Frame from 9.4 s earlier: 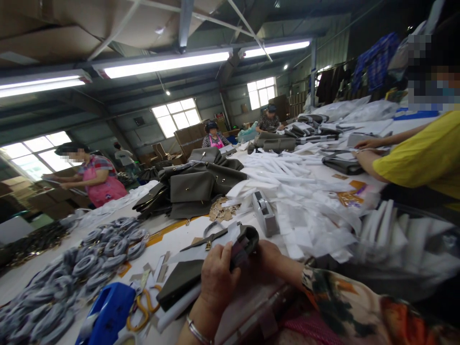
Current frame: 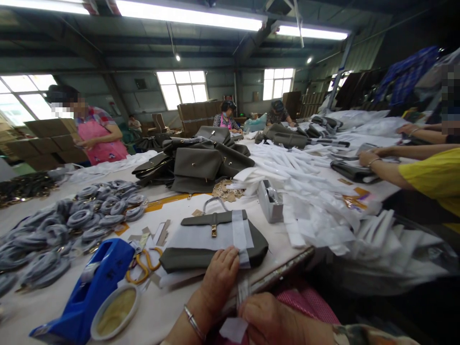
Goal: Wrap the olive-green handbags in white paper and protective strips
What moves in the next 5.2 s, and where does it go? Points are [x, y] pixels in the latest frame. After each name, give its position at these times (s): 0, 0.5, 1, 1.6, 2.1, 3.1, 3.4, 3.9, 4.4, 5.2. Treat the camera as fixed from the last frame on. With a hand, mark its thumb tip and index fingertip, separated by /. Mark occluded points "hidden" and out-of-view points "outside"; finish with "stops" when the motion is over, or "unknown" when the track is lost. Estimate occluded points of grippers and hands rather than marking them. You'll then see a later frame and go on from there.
white protective strip: [243, 273] [243, 259] [240, 246] [238, 245] [241, 255] [242, 263] stops
left hand: [235, 266]/[241, 259] [236, 271]/[242, 254] [236, 261]/[242, 260] [238, 268]/[242, 258] [233, 273]/[241, 255] [239, 265]/[242, 255] [239, 270]/[242, 255] [242, 278]/[242, 254] [236, 276]/[242, 255] [240, 266]/[242, 255]
right hand: [247, 328]/[248, 334] [246, 303]/[243, 307] [239, 234]/[238, 228] [245, 265]/[242, 274] [253, 313]/[254, 322] [253, 295]/[240, 290] [260, 295]/[248, 284] [257, 296]/[246, 288] [251, 289]/[245, 295] [255, 290]/[249, 299]

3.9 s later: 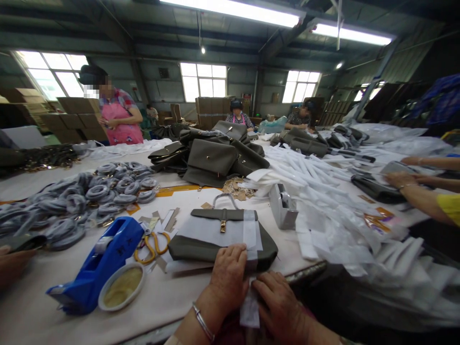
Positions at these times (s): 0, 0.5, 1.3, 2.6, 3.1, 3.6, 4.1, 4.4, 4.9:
olive-green handbag with white paper wrap: [222, 238] [222, 238] [222, 238] [222, 227] [226, 232] stops
white protective strip: [251, 265] [251, 261] [251, 261] [253, 247] [259, 249] [258, 238] [256, 231] stops
left hand: [248, 278]/[251, 254] [243, 275]/[250, 255] [247, 266]/[250, 255] [243, 243]/[249, 230] [249, 251]/[254, 241] [256, 255]/[259, 260] [248, 246]/[252, 255] [249, 246]/[253, 253] [251, 244]/[254, 250]
right hand: [263, 300]/[252, 290] [257, 292]/[251, 297] [261, 294]/[254, 302] [263, 293]/[255, 292] [268, 282]/[263, 291] [264, 247]/[264, 255] [261, 241]/[261, 247] stops

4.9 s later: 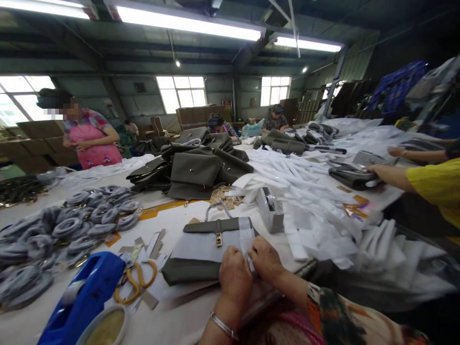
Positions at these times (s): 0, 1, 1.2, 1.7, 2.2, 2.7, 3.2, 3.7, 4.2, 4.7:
left hand: [242, 258]/[245, 263] [250, 271]/[253, 259] [250, 272]/[253, 260] [248, 271]/[252, 257] [252, 271]/[254, 254] [252, 269]/[253, 253] [256, 269]/[255, 252] [256, 269]/[255, 252] [251, 268]/[254, 252] [251, 268]/[253, 253]
right hand: [253, 251]/[253, 254] [250, 236]/[251, 241] [246, 237]/[245, 234] [246, 241]/[245, 245] [248, 237]/[245, 237] [252, 240]/[247, 227] [252, 243]/[248, 238] [255, 238]/[252, 240] [280, 206]/[281, 212] [279, 211]/[278, 214]

